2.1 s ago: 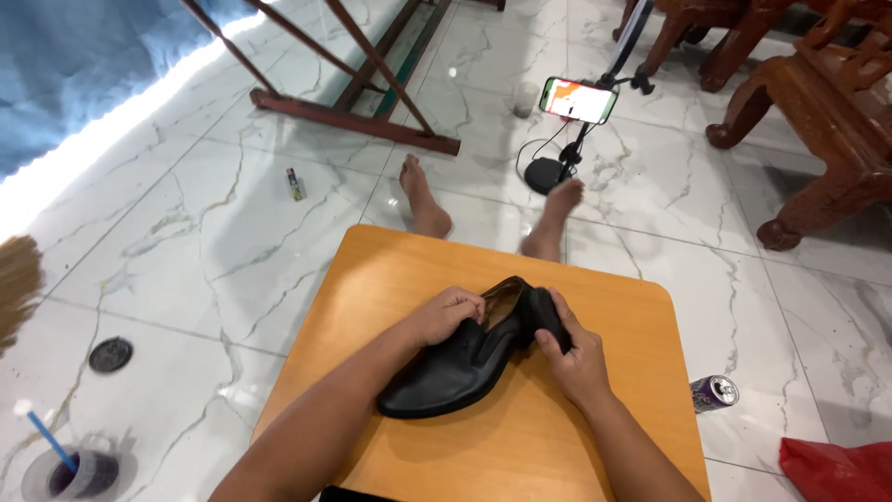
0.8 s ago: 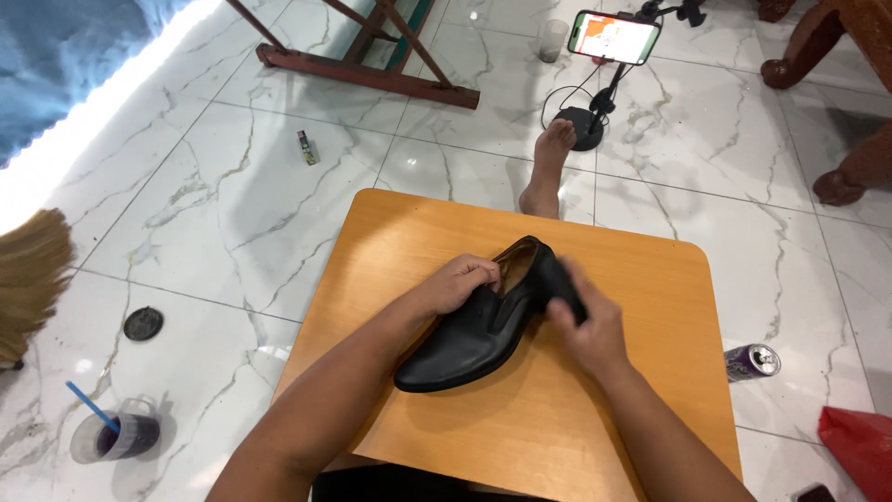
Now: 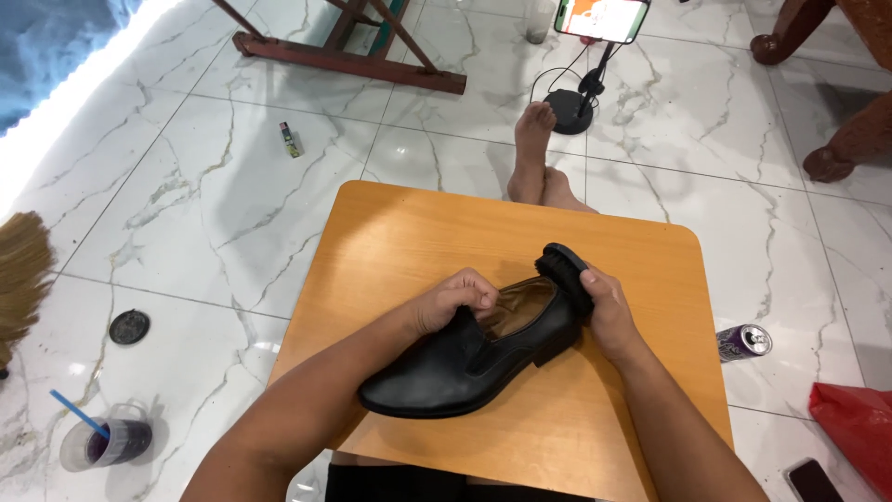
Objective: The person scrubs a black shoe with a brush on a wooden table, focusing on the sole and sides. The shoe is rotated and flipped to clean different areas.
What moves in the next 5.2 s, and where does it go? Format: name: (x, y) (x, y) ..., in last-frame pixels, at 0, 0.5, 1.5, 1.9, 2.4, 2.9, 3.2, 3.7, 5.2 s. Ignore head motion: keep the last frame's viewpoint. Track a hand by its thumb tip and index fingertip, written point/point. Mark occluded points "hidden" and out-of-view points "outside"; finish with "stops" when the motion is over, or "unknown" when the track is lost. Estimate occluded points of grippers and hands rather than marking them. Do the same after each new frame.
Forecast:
black leather shoe: (471, 357) (492, 337) (471, 293) (460, 326) (463, 311) (459, 312) (460, 311) (468, 315) (467, 321)
black shoe brush: (566, 275) (556, 281) (535, 296) (559, 266) (553, 270) (533, 293) (532, 287) (559, 258) (532, 289)
left hand: (488, 303)/(470, 316) (474, 272)/(476, 299) (432, 225)/(444, 264) (476, 248)/(466, 288) (474, 253)/(456, 282) (477, 292)/(476, 285) (477, 281)/(478, 285) (488, 284)/(488, 287) (497, 289)/(475, 297)
right hand: (585, 268)/(549, 260) (561, 267)/(529, 294) (534, 297)/(518, 274) (559, 278)/(562, 235) (547, 283)/(553, 242) (526, 309)/(525, 272) (520, 304)/(525, 263) (557, 263)/(557, 237) (519, 315)/(523, 268)

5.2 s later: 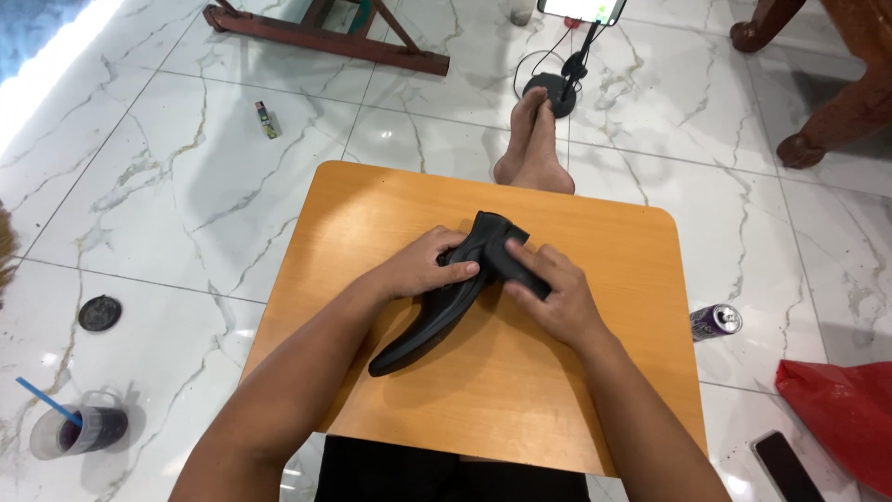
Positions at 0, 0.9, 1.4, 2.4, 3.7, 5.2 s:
black shoe brush: (516, 266) (537, 238) (521, 254) (527, 253) (527, 249) (515, 259)
right hand: (502, 292)/(507, 245) (534, 243)/(538, 215) (517, 269)/(519, 234) (518, 272)/(522, 232) (516, 263)/(522, 225) (499, 284)/(510, 237)

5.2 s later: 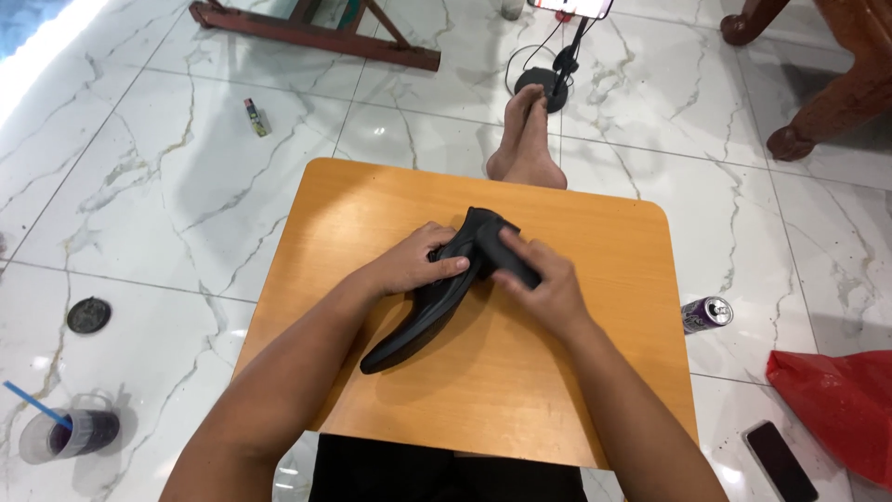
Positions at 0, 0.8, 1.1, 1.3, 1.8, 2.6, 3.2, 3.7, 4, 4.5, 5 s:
black shoe brush: (506, 255) (521, 234) (524, 230) (517, 243) (516, 249) (520, 242) (490, 266) (495, 272) (514, 251) (492, 281) (524, 244)
left hand: (468, 261)/(446, 270) (467, 265)/(454, 268) (467, 262)/(451, 268) (470, 258)/(441, 268) (470, 261)/(448, 269) (467, 260)/(455, 265) (463, 261)/(455, 265) (465, 260)/(459, 264) (465, 264)/(457, 265) (451, 240)/(440, 268) (440, 234)/(472, 261)
right hand: (491, 280)/(501, 233) (511, 248)/(520, 212) (517, 239)/(526, 208) (512, 259)/(517, 223) (509, 267)/(512, 226) (513, 256)/(515, 219) (487, 291)/(488, 245) (489, 292)/(488, 250) (502, 265)/(510, 224) (487, 302)/(484, 260) (518, 263)/(522, 223)

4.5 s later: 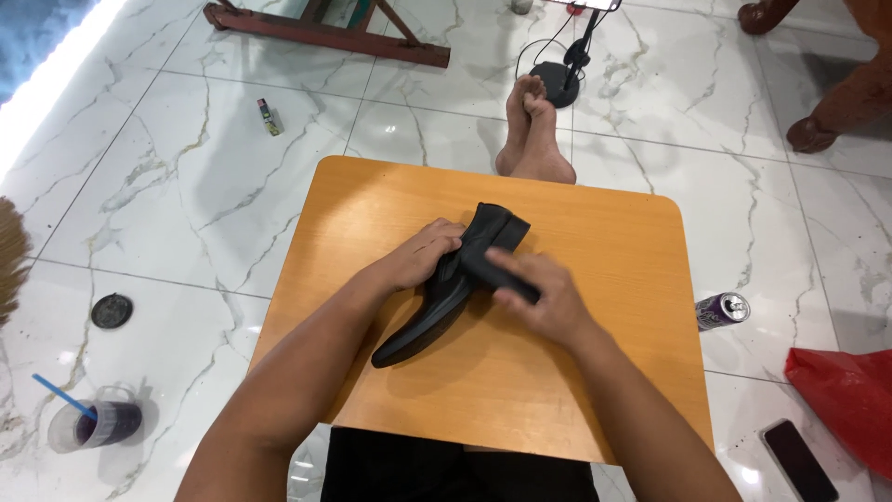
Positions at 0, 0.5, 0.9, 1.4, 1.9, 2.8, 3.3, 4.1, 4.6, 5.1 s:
black leather shoe: (446, 289) (454, 288) (460, 288) (458, 268) (474, 276) (469, 287) (479, 275) (474, 276) (478, 277) (482, 282)
black shoe brush: (499, 275) (532, 238) (529, 252) (523, 258) (522, 265) (515, 294) (540, 280) (537, 290) (534, 290) (527, 270)
left hand: (458, 235)/(447, 262) (446, 228)/(479, 255) (451, 229)/(483, 259) (438, 233)/(472, 229) (471, 247)/(481, 251) (465, 259)/(473, 248) (475, 259)/(482, 254) (468, 260)/(476, 252) (476, 251)/(482, 239) (484, 249)/(491, 246)
right hand: (494, 296)/(491, 254) (525, 257)/(529, 217) (519, 279)/(535, 221) (511, 286)/(525, 230) (511, 291)/(522, 236) (513, 328)/(517, 264) (529, 312)/(549, 250) (530, 325)/(537, 261) (532, 324)/(534, 258) (514, 301)/(525, 239)

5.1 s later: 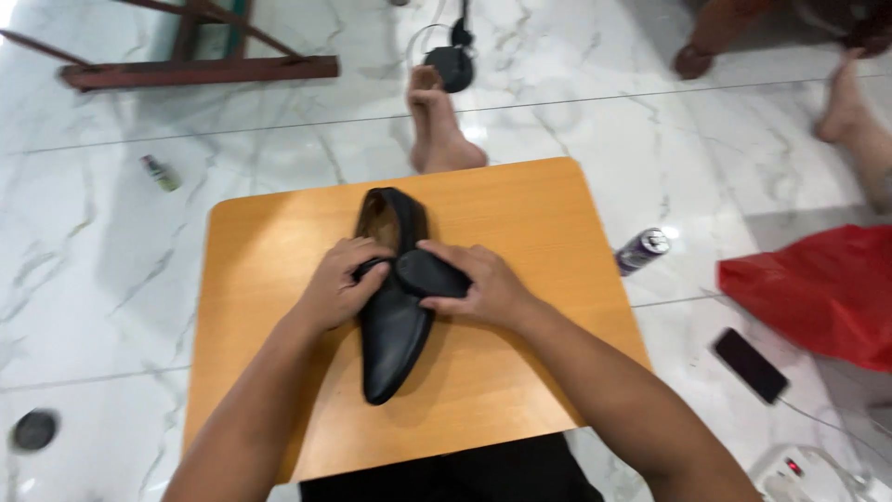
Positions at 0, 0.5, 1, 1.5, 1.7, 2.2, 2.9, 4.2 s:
black shoe brush: (433, 275) (440, 290) (431, 315) (446, 277) (449, 283) (449, 315) (439, 305) (437, 297)
left hand: (385, 264)/(395, 258) (385, 277)/(391, 266) (380, 276)/(385, 262) (382, 280)/(388, 267) (379, 277)/(387, 264) (379, 278)/(383, 265) (380, 280)/(386, 267) (382, 284)/(394, 269)
right hand: (428, 308)/(424, 245) (442, 328)/(434, 264) (434, 344)/(425, 284) (446, 315)/(443, 249) (452, 320)/(444, 252) (453, 349)/(440, 290) (445, 344)/(430, 282) (441, 333)/(430, 267)

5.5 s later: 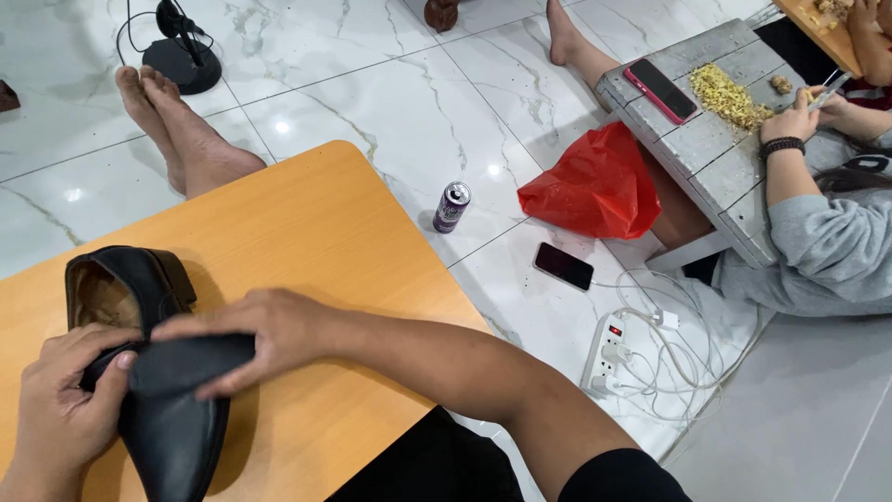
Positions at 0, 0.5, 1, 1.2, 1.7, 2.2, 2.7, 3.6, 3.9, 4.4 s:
black leather shoe: (151, 376) (151, 374) (152, 376) (149, 374) (164, 371) (132, 399) (130, 397) (129, 394) (131, 394) (125, 399)
black shoe brush: (192, 363) (195, 367) (197, 376) (192, 370) (203, 421) (193, 377) (189, 448) (217, 368) (200, 457) (221, 414)
left hand: (131, 363)/(135, 346) (135, 360)/(138, 341) (141, 357)/(145, 340) (137, 356)/(140, 339) (154, 348)/(157, 334) (126, 353)/(140, 347) (118, 352)/(131, 357) stops
right hand: (214, 402)/(164, 334) (218, 405)/(167, 340) (219, 408)/(169, 355) (213, 404)/(167, 340) (232, 457)/(167, 404) (204, 413)/(152, 361) (199, 480)/(137, 438) (232, 399)/(179, 353) (227, 475)/(154, 449) (250, 432)/(171, 421)

